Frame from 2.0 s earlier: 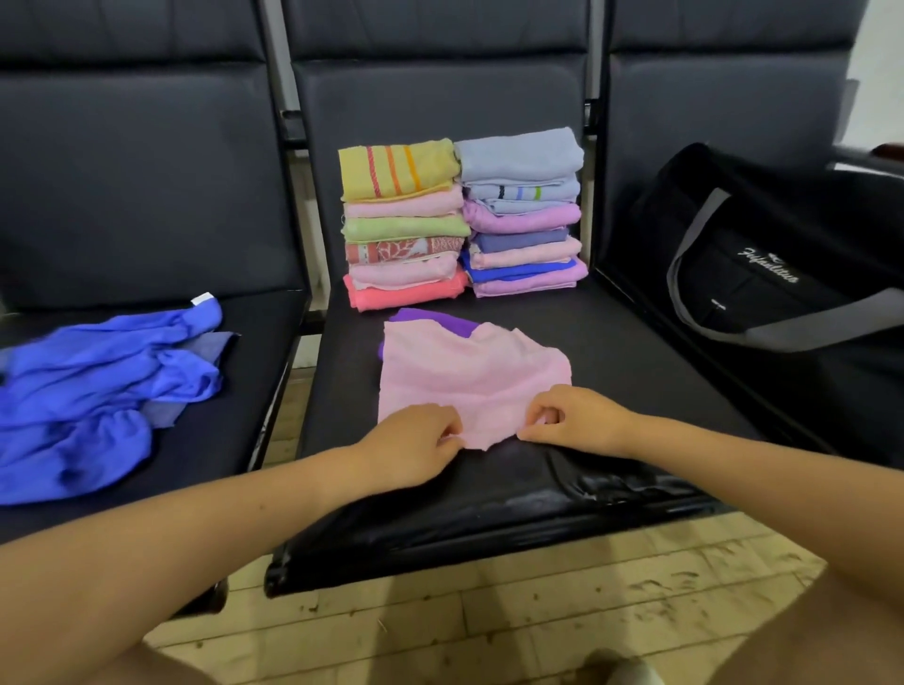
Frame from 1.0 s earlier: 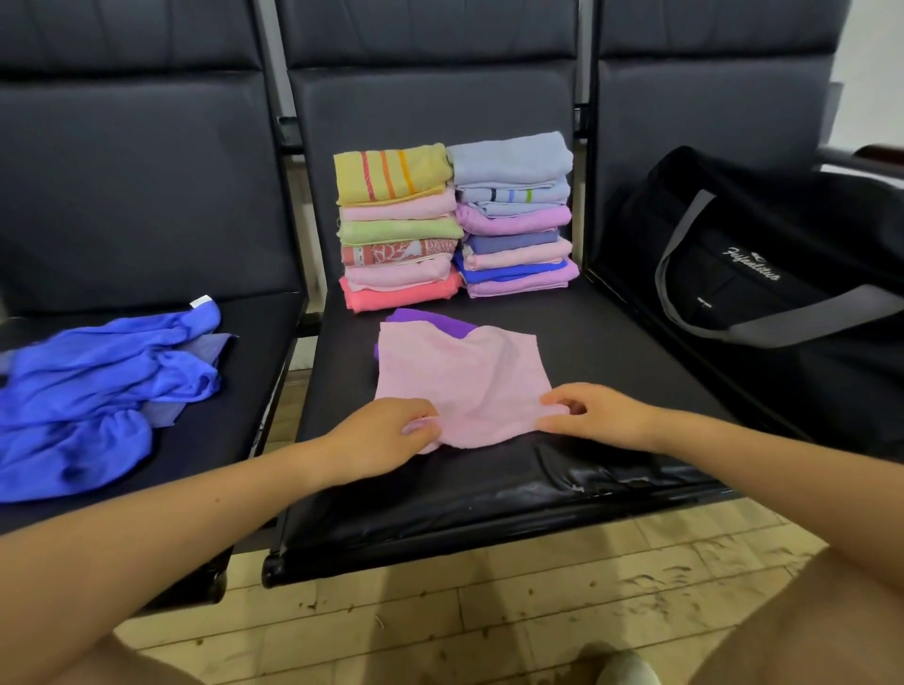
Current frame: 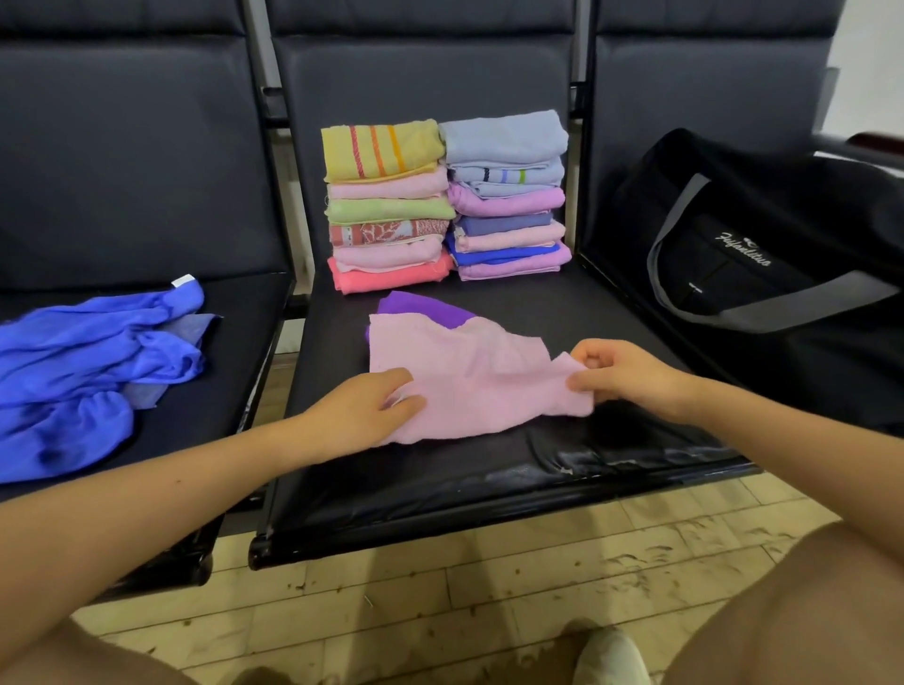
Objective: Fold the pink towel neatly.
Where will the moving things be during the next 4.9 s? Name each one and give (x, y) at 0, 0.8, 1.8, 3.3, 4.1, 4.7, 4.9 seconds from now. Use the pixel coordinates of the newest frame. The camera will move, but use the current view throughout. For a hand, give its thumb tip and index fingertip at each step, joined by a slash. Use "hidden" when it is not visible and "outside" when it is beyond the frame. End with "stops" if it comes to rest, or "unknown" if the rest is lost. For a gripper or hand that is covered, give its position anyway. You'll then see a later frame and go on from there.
pink towel: (469, 379) (477, 365) (480, 360) (457, 408) (387, 426) (406, 421) (377, 425)
left hand: (423, 395)/(410, 404) (403, 320)/(388, 345) (398, 318)/(388, 344) (386, 414)/(404, 393) (339, 393)/(363, 395) (346, 390)/(364, 399) (335, 364)/(349, 392)
right hand: (564, 390)/(572, 380) (550, 333)/(554, 342) (553, 319)/(542, 323) (525, 389)/(533, 396) (400, 401)/(398, 420) (421, 368)/(437, 373) (364, 361)/(363, 390)

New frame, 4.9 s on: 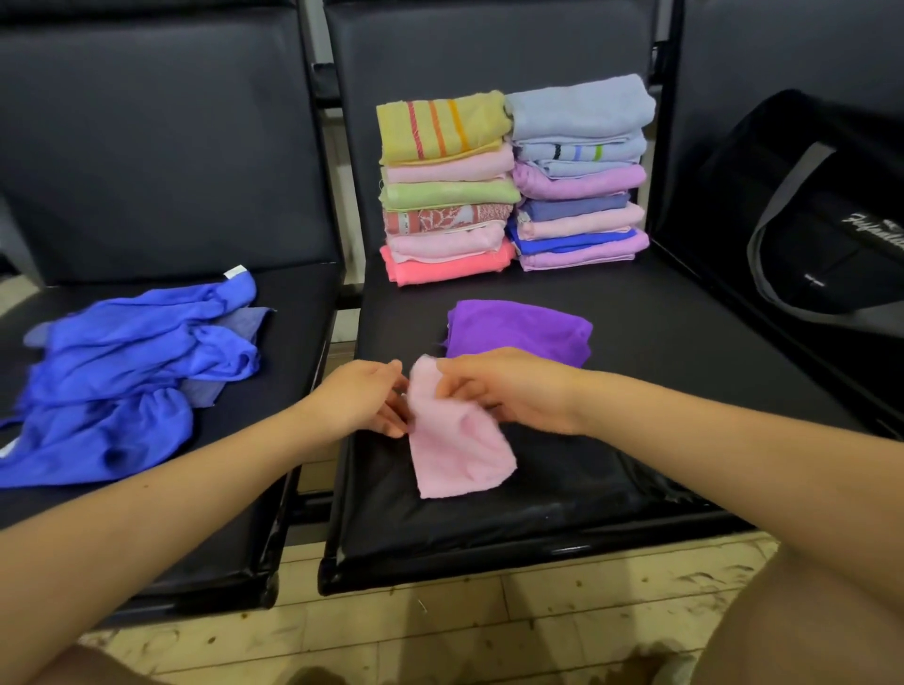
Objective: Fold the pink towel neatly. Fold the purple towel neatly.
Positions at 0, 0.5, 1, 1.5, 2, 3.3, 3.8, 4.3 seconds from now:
pink towel: (456, 441) (438, 432) (497, 320) (522, 329) (489, 318) stops
muted purple towel: (240, 325) (240, 325) (240, 325) (240, 325) (240, 325) (188, 244) (216, 156) (494, 288)
left hand: (399, 365)/(413, 395) (399, 378)/(409, 393) (454, 302)/(456, 305) (479, 327)/(470, 319) (392, 286)/(386, 276) (105, 375)/(104, 381) (123, 292)/(150, 318) (447, 222)/(475, 233)
right hand: (436, 364)/(433, 396) (442, 447)/(451, 444) (513, 317)/(491, 303) (539, 334)/(572, 322) (497, 271)/(519, 229) (168, 179)/(167, 189) outside (582, 114)/(571, 124)

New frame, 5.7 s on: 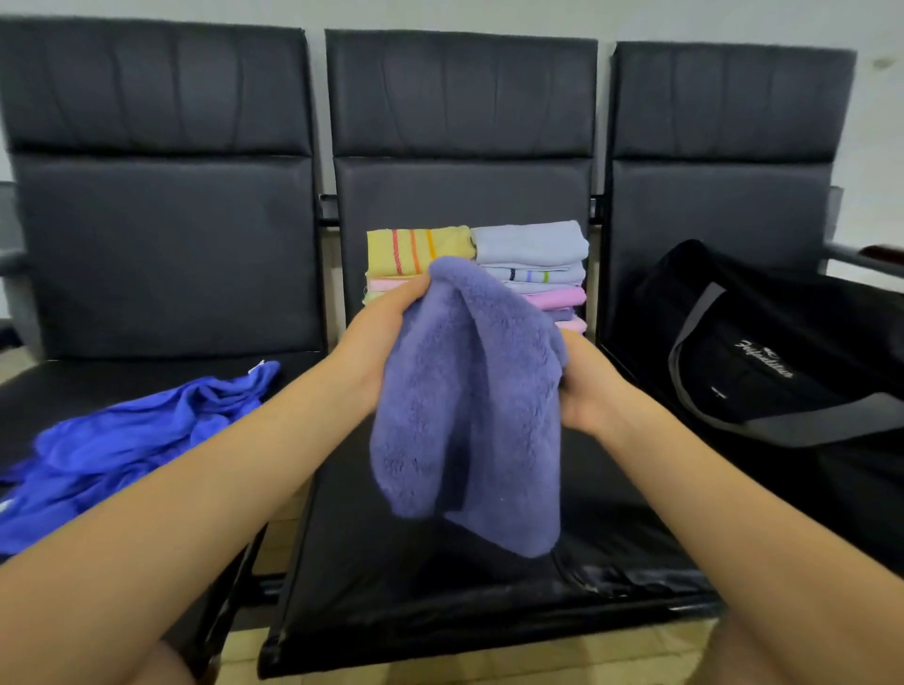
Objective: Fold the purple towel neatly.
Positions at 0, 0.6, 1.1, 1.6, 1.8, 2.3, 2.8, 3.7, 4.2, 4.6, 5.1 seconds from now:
muted purple towel: (473, 403) (486, 512) (450, 493) (441, 467) (442, 457) (466, 461) (452, 437) (456, 447) (471, 434) (449, 445) (444, 457)
left hand: (442, 278)/(464, 293) (390, 405)/(384, 411) (384, 386)/(384, 367) (469, 550)/(452, 538) (437, 498)/(434, 503) (407, 455)/(400, 460) (368, 389)/(372, 403) (374, 405)/(369, 407) (415, 426)/(410, 409) (431, 448)/(438, 438) (436, 434)/(429, 431)
right hand: (517, 339)/(513, 357) (554, 366)/(555, 385) (539, 398)/(546, 377) (502, 532)/(508, 520) (518, 476)/(503, 474) (554, 429)/(544, 434) (526, 372)/(537, 388) (515, 399)/(523, 413) (532, 383)/(531, 394) (490, 384)/(491, 393) (479, 424)/(481, 418)

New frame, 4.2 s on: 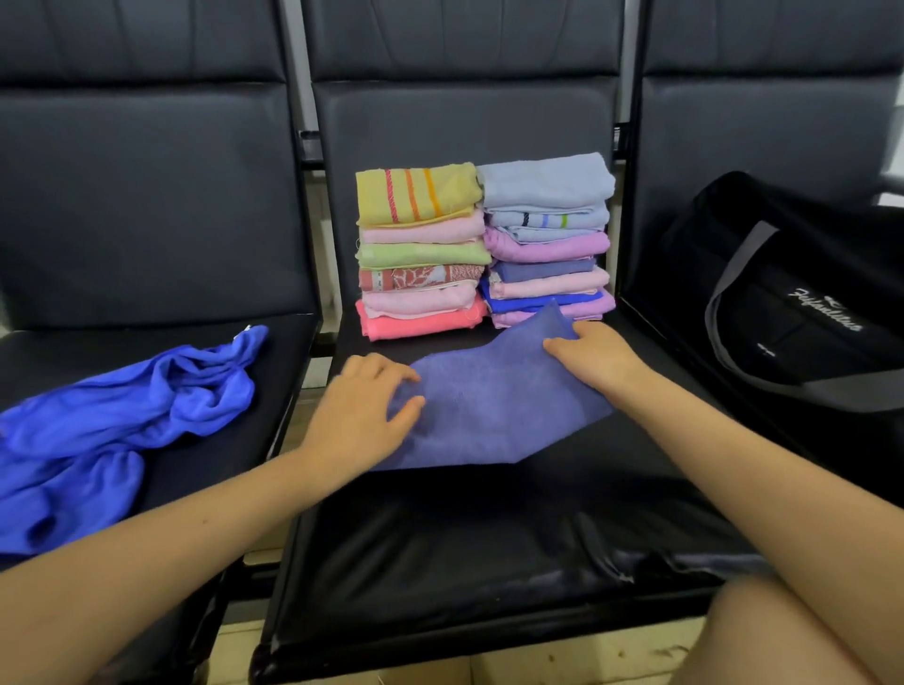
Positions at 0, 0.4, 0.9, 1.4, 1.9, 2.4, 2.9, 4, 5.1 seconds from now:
muted purple towel: (483, 403) (458, 415) (452, 427) (449, 423) (471, 431) (418, 454) (392, 434) (470, 339) (483, 374)
left hand: (420, 398)/(413, 377) (439, 419)/(446, 408) (444, 405)/(435, 402) (431, 397)/(425, 389) (461, 455)/(455, 475) (413, 391)/(436, 422) (375, 382)/(397, 405) (446, 328)/(441, 314) (402, 339)/(391, 357)
right hand: (552, 345)/(551, 357) (505, 347)/(507, 357) (492, 392)/(495, 385) (469, 424)/(477, 428) (493, 391)/(485, 399) (440, 445)/(412, 416) (396, 431)/(382, 449) (506, 350)/(501, 343) (492, 313)/(493, 297)

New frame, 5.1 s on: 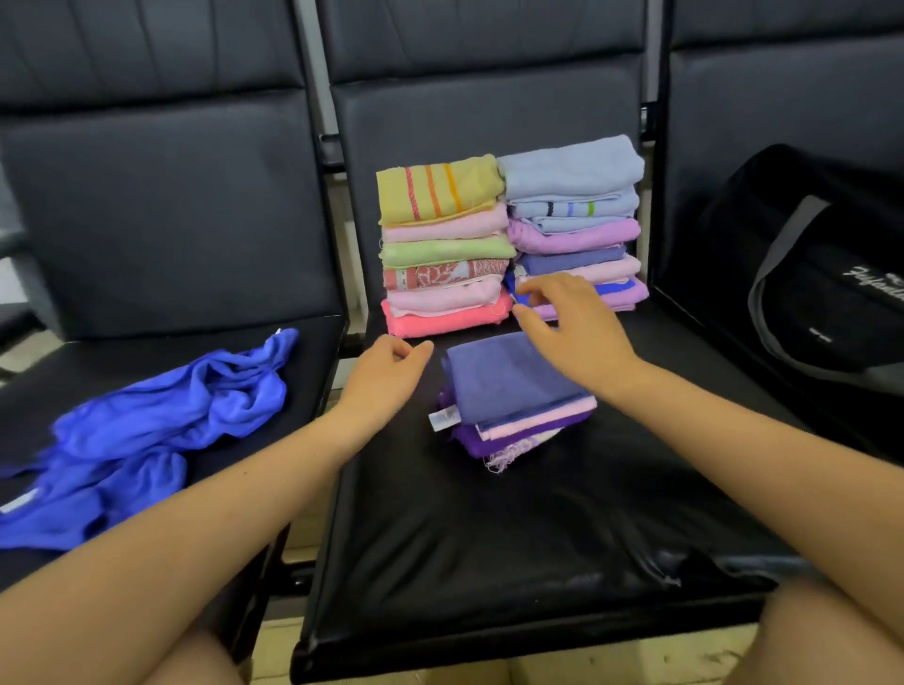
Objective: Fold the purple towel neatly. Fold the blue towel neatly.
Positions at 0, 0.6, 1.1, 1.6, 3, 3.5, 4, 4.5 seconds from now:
bright blue towel: (177, 404) (177, 404) (169, 421) (157, 216) (466, 443) (495, 400) (623, 339) (560, 460)
left hand: (429, 336)/(418, 355) (60, 476)/(66, 465) (67, 487)/(65, 503) (66, 492)/(85, 496) (422, 375)/(434, 395) (376, 299)/(402, 307) (500, 189)/(495, 181) (438, 338)/(430, 344)
right hand: (519, 307)/(519, 290) (230, 370)/(235, 378) (166, 401)/(206, 412) (135, 117)/(167, 162) (533, 387)/(534, 397) (593, 349)/(595, 361) (727, 112)/(696, 140) (683, 363)/(686, 355)

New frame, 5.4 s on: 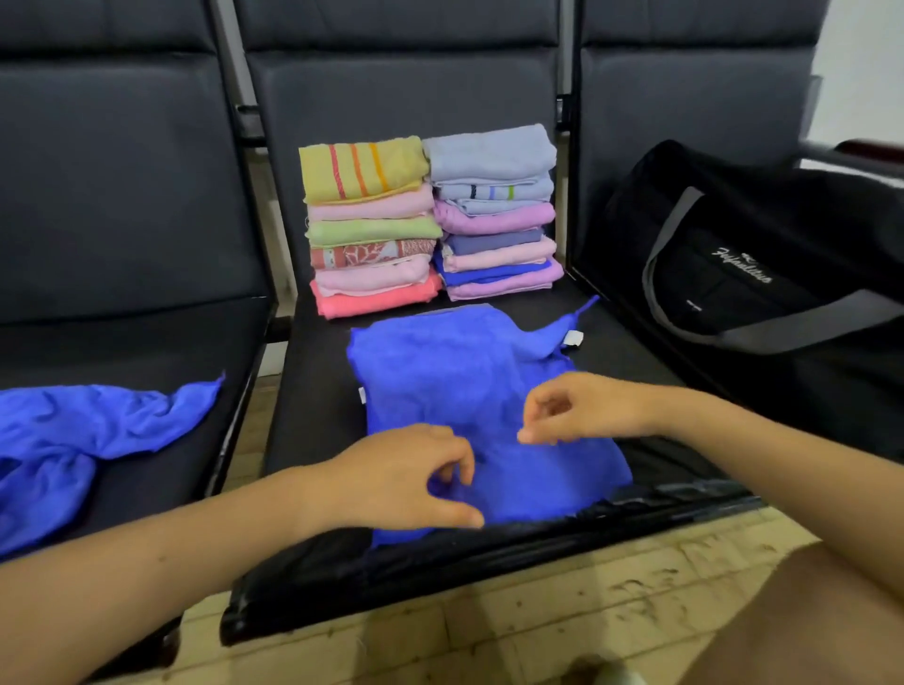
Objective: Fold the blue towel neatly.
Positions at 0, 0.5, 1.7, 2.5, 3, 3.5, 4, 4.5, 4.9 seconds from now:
bright blue towel: (480, 410) (466, 398) (491, 391) (463, 386) (463, 390) (475, 323) (466, 432) (457, 444) (468, 440)
left hand: (480, 519)/(467, 483) (431, 409)/(449, 427) (391, 361)/(392, 380) (387, 339)/(392, 345) (381, 349)/(382, 333) (332, 277)/(350, 282) (316, 369)/(327, 388) (381, 394)/(388, 387) (432, 475)/(439, 440)
right hand: (517, 442)/(533, 442) (506, 457)/(523, 449) (613, 382)/(613, 389) (525, 348)/(525, 340) (531, 351)/(536, 348) (612, 245)/(612, 255) (586, 355)/(581, 357) (567, 397)/(580, 398) (611, 400)/(597, 377)

